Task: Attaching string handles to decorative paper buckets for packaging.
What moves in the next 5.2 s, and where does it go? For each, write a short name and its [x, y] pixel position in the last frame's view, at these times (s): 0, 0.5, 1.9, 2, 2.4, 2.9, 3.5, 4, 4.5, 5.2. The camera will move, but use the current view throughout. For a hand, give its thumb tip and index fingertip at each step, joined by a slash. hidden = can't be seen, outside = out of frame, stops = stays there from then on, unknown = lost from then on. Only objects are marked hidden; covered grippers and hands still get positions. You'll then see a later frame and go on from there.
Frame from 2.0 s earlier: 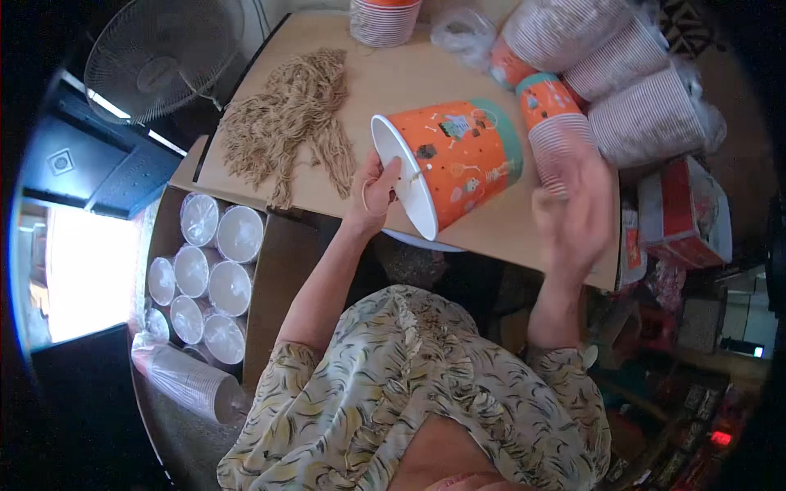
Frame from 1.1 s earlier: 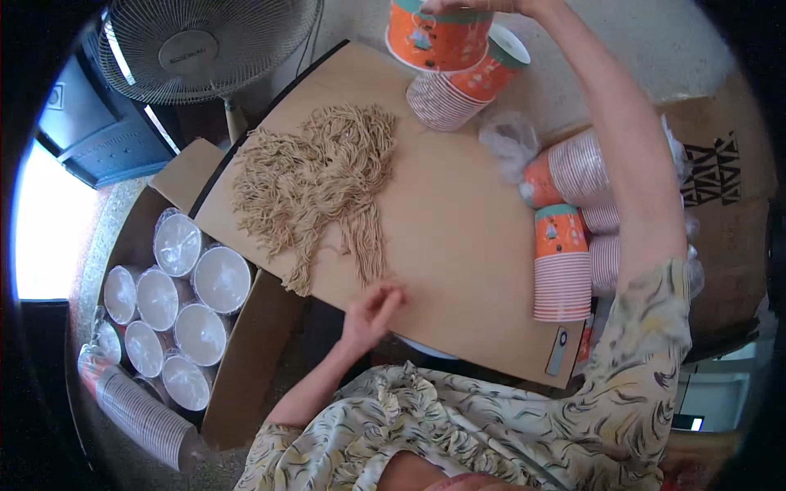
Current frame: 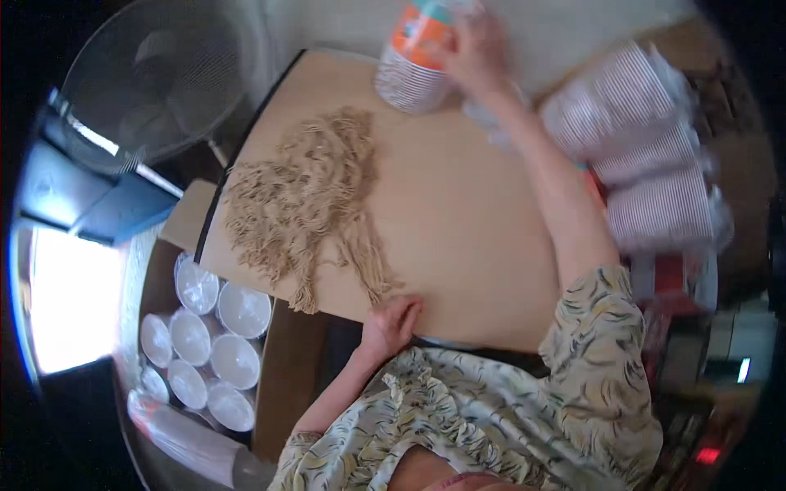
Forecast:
orange paper bucket: [425, 34] [481, 44] hidden hidden hidden hidden hidden hidden hidden hidden
orange paper bucket: hidden hidden [553, 337] [541, 313] [495, 278] [498, 280] [498, 280] [492, 269] [478, 306] [469, 306]
piece of tan twine: hidden hidden hidden hidden [371, 262] [450, 350] [503, 372] [549, 378] [526, 343] [503, 329]
left hand: [415, 307]/[416, 302] [435, 291]/[435, 284] [493, 302]/[494, 294] [437, 295]/[437, 288] [380, 260]/[370, 262] [469, 387]/[461, 379] [490, 385]/[484, 381] [516, 303]/[515, 292] [469, 322]/[467, 309] [471, 338]/[471, 328]
right hand: [429, 41]/[452, 14] [584, 288]/[578, 288] [561, 357]/[565, 348] [541, 345]/[545, 339] [485, 326]/[491, 314] [466, 370]/[454, 350] [510, 382]/[508, 378] [552, 377]/[550, 373] [523, 347]/[524, 340] [500, 335]/[500, 332]

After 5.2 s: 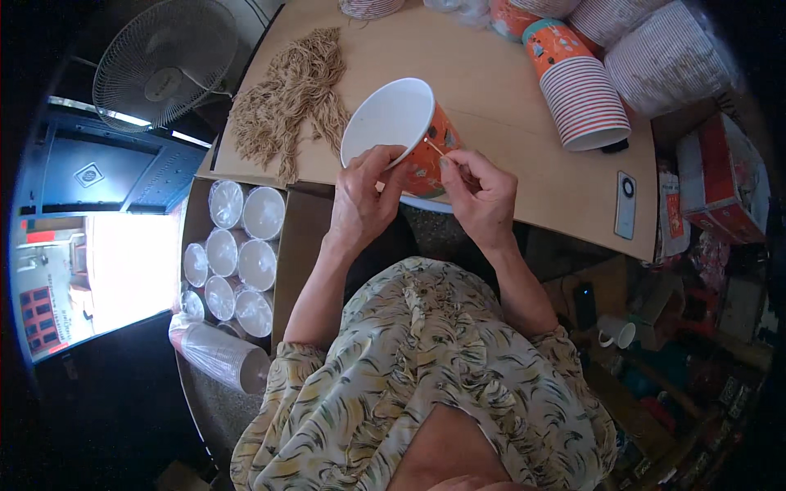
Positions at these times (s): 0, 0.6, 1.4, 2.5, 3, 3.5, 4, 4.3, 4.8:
orange paper bucket: [400, 135] [410, 133] [417, 130] [433, 117] [467, 128] [477, 128] stops
piece of tan twine: [447, 158] [454, 170] [461, 169] [474, 152] [493, 157] [503, 160] [510, 158] [512, 159] [504, 151]
left hand: [407, 167]/[405, 156] [423, 182]/[426, 168] [453, 175]/[451, 165] [466, 142]/[467, 146] [485, 149]/[483, 155] [493, 152]/[494, 163] [489, 155]/[501, 166] [492, 173]/[499, 163] [490, 161]/[500, 142]
right hand: [443, 164]/[445, 163] [457, 168]/[458, 169] [458, 178]/[456, 170] [484, 165]/[471, 150] [502, 160]/[488, 134] [510, 162]/[510, 149] [519, 157]/[520, 148] [518, 157]/[521, 150] [507, 147]/[509, 142]

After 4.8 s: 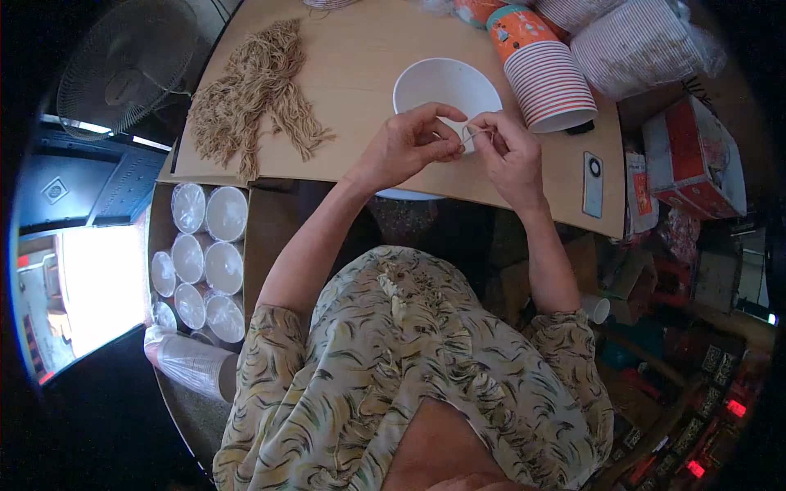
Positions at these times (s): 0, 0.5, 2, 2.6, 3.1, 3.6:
piece of tan twine: [470, 134] [467, 133] [456, 138] stops
left hand: [456, 144]/[465, 125] [451, 142]/[458, 119] [447, 132]/[441, 136] [448, 143]/[447, 142] stops
right hand: [473, 130]/[475, 124] [476, 128]/[478, 123] [455, 143]/[453, 140] [458, 141]/[457, 140] [461, 142]/[458, 141] [463, 137]/[460, 139]

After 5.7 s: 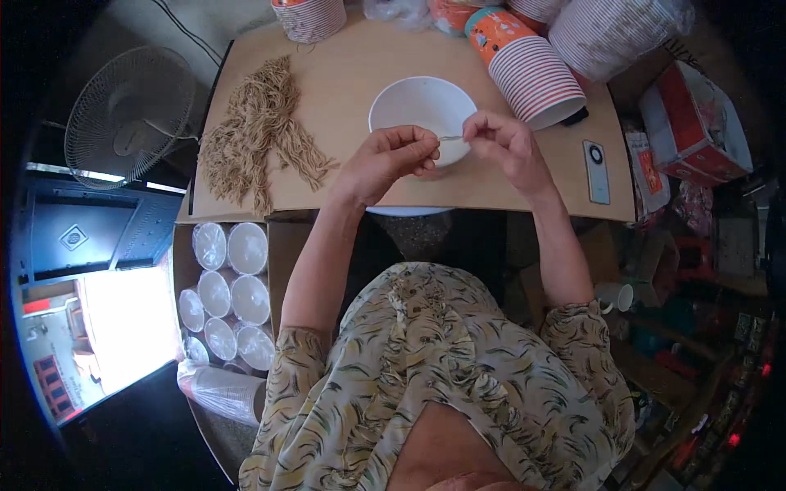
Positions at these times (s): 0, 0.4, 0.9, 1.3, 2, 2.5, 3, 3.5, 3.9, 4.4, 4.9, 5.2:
piece of tan twine: [451, 137] [449, 144] [441, 138] [438, 136] [438, 140] [428, 138] [435, 135] [429, 139] [423, 138] [428, 131] [425, 140] [429, 140]
left hand: [431, 142]/[436, 149] [434, 144]/[437, 151] [429, 131]/[433, 136] [422, 139]/[427, 138] [427, 150]/[431, 144] [422, 145]/[416, 131] [420, 146]/[421, 134] [420, 149]/[420, 139] [416, 146]/[415, 135] [413, 139]/[416, 141] [417, 139]/[418, 139] [421, 142]/[422, 141]
right hand: [469, 140]/[463, 134] [456, 150]/[449, 133] [448, 117]/[446, 117] [453, 128]/[448, 140] [445, 125]/[440, 125] [436, 129]/[433, 132] [448, 121]/[445, 122] [433, 127]/[431, 131] [427, 130]/[428, 134] [448, 141]/[440, 132] [429, 152]/[434, 143] [435, 146]/[435, 143]

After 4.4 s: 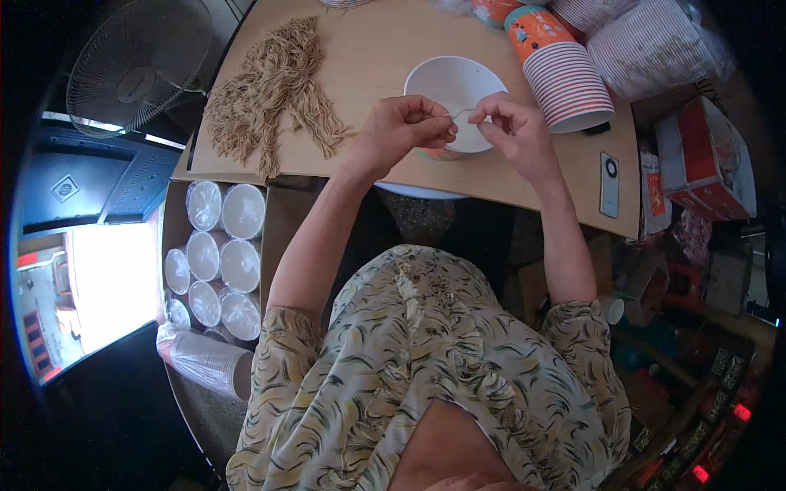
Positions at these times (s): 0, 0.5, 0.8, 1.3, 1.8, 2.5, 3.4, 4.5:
piece of tan twine: [463, 114] [459, 123] [463, 124] [462, 124] [466, 122] [465, 123] [465, 127] [476, 130]
left hand: [447, 120]/[448, 122] [450, 121]/[450, 121] [454, 124]/[454, 124] [453, 125]/[450, 125] [460, 134]/[456, 125] [456, 131]/[456, 126] [457, 136]/[452, 131] [451, 139]/[459, 101]
right hand: [481, 128]/[475, 118] [461, 136]/[468, 128] [467, 131]/[467, 128] [463, 127]/[462, 131] [468, 120]/[466, 128] [478, 111]/[471, 113] [473, 128]/[466, 125] [477, 116]/[474, 123]

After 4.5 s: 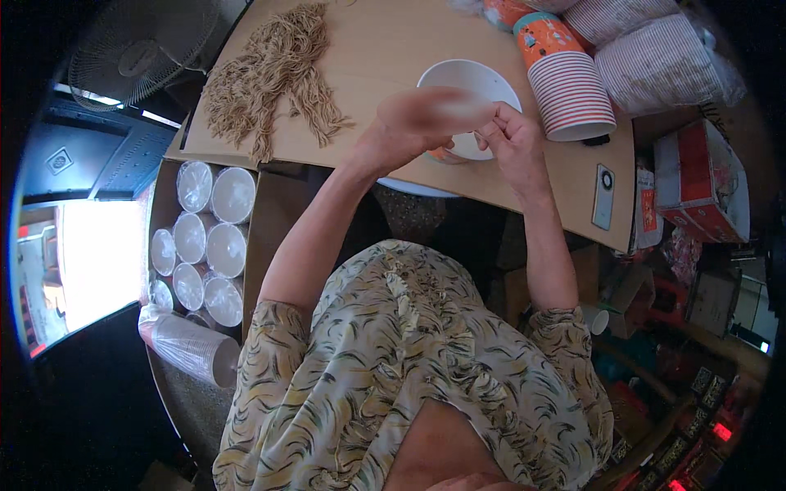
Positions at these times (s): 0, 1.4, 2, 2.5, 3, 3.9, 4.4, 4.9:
orange paper bucket: [468, 108] [468, 108] [424, 73] [433, 73] [433, 73] [433, 73] [414, 85] [419, 90]
piece of tan twine: [475, 130] [503, 135] [513, 90] [470, 121] [456, 117] [456, 117] [534, 120] [485, 128]
left hand: [450, 136]/[462, 99] [449, 147]/[450, 128] [475, 119]/[476, 104] [455, 166]/[458, 153] [379, 188]/[381, 185] [377, 98]/[394, 84] [450, 127]/[448, 115] [472, 125]/[477, 96]
right hand: [478, 116]/[475, 123] [563, 145]/[559, 141] [548, 121]/[532, 103] [492, 138]/[486, 107] [489, 156]/[490, 141] [478, 182]/[477, 186] [566, 125]/[564, 100] [507, 122]/[515, 95]

